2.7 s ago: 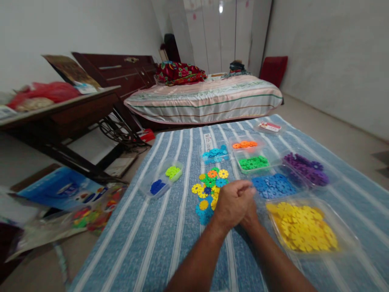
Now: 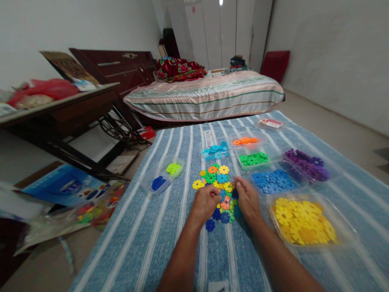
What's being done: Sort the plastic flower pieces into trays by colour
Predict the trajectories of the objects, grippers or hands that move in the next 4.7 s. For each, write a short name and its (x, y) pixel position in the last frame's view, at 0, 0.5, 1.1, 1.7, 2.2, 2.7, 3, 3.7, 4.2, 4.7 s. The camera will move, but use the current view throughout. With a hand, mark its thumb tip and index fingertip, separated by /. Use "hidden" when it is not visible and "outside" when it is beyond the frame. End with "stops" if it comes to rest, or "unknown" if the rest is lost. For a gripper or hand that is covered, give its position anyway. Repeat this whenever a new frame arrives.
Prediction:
light blue flower piece: hidden (223, 191) (243, 180) (219, 173) hidden hidden hidden hidden hidden hidden
light blue flower piece: (222, 178) (222, 178) (222, 178) (222, 178) (222, 178) (222, 178) (223, 178) (216, 155) hidden hidden
left hand: (219, 199)/(220, 199) (219, 191)/(220, 191) (238, 181)/(239, 179) (216, 173)/(216, 170) (218, 176)/(219, 176) (224, 181)/(220, 181) (221, 182)/(218, 185) (211, 152)/(212, 158) (225, 180)/(220, 179) (220, 177)/(217, 180)
right hand: (238, 183)/(233, 178) (238, 183)/(232, 178) (237, 184)/(231, 186) (236, 184)/(231, 180) stops

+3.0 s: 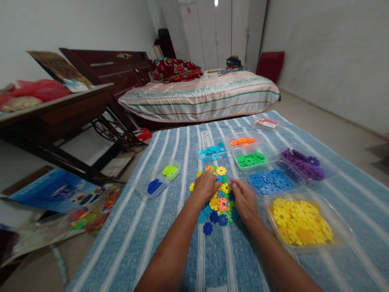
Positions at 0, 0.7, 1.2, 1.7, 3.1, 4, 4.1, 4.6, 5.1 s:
orange flower piece: (222, 204) (222, 204) (222, 204) (222, 204) (222, 204) (222, 206) (218, 203) (231, 140) hidden
light blue flower piece: (221, 180) (213, 156) hidden hidden hidden hidden hidden hidden hidden
left hand: (219, 184)/(216, 187) (208, 154)/(209, 160) (222, 182)/(218, 181) (217, 179)/(214, 182) (205, 192)/(200, 183) (221, 208)/(220, 207) (216, 202)/(215, 206) (228, 142)/(228, 145) (207, 168)/(207, 172)

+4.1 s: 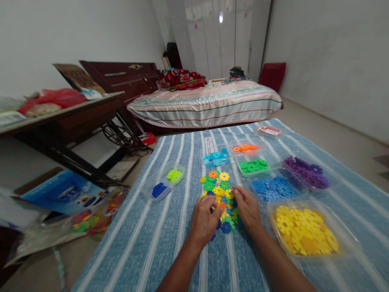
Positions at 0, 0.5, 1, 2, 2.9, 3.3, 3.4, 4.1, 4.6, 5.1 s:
orange flower piece: (221, 208) (235, 146) hidden hidden hidden hidden hidden hidden hidden hidden
orange flower piece: (213, 174) (214, 174) (214, 174) (225, 159) hidden hidden hidden hidden hidden hidden
left hand: (219, 207)/(219, 211) (232, 148)/(232, 151) (211, 172)/(211, 177) (224, 155)/(224, 159) (210, 183)/(207, 182) (207, 183)/(206, 181) (207, 181)/(205, 182) (216, 173)/(216, 176) (213, 182)/(210, 179) (209, 182)/(207, 184)

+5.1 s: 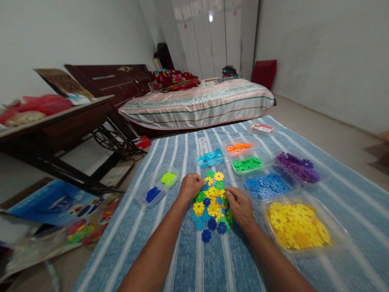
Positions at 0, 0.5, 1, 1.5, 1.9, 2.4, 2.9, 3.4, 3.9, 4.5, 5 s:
left hand: (204, 183)/(202, 186) (240, 175)/(239, 174) (200, 197)/(198, 195) (201, 199)/(198, 195) (200, 195)/(197, 196) (223, 167)/(220, 165) (204, 188)/(200, 180) (217, 185)/(212, 175) (212, 198)/(212, 190) (214, 210)/(214, 204) (194, 202)/(200, 207)

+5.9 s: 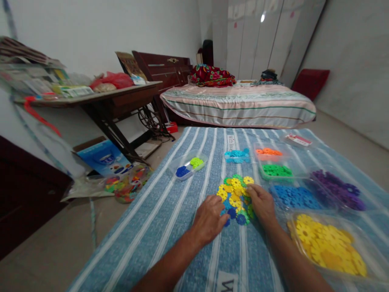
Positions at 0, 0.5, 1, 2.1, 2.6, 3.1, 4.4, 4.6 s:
dark blue flower piece: (241, 219) (241, 219) (241, 219) (241, 219) (241, 219) (241, 219) (198, 167) (182, 167)
left hand: (226, 216)/(225, 213) (226, 225)/(226, 223) (202, 184)/(201, 188) (232, 219)/(234, 209) (219, 195)/(219, 198) (184, 164)/(185, 169) (197, 166)/(197, 171) (180, 160)/(180, 166)

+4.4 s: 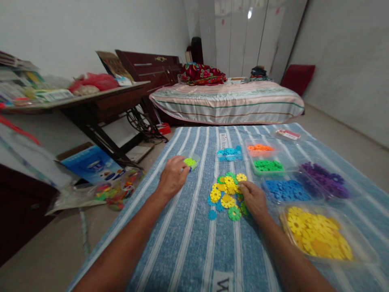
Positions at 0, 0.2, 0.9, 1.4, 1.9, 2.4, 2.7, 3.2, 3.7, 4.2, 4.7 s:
dark blue flower piece: (189, 169) (174, 170) hidden hidden hidden hidden hidden hidden hidden hidden hidden
blue flower piece: hidden hidden (225, 202) (225, 202) (226, 202) (226, 197) (260, 168) hidden hidden hidden hidden
left hand: (188, 168)/(188, 173) (170, 163)/(171, 169) (226, 224)/(230, 207) (219, 227)/(224, 220) (226, 208)/(226, 200) (225, 199)/(224, 203) (263, 170)/(265, 169) (212, 196)/(215, 195) (215, 210)/(213, 209) (206, 216)/(204, 220) (209, 219)/(210, 220)

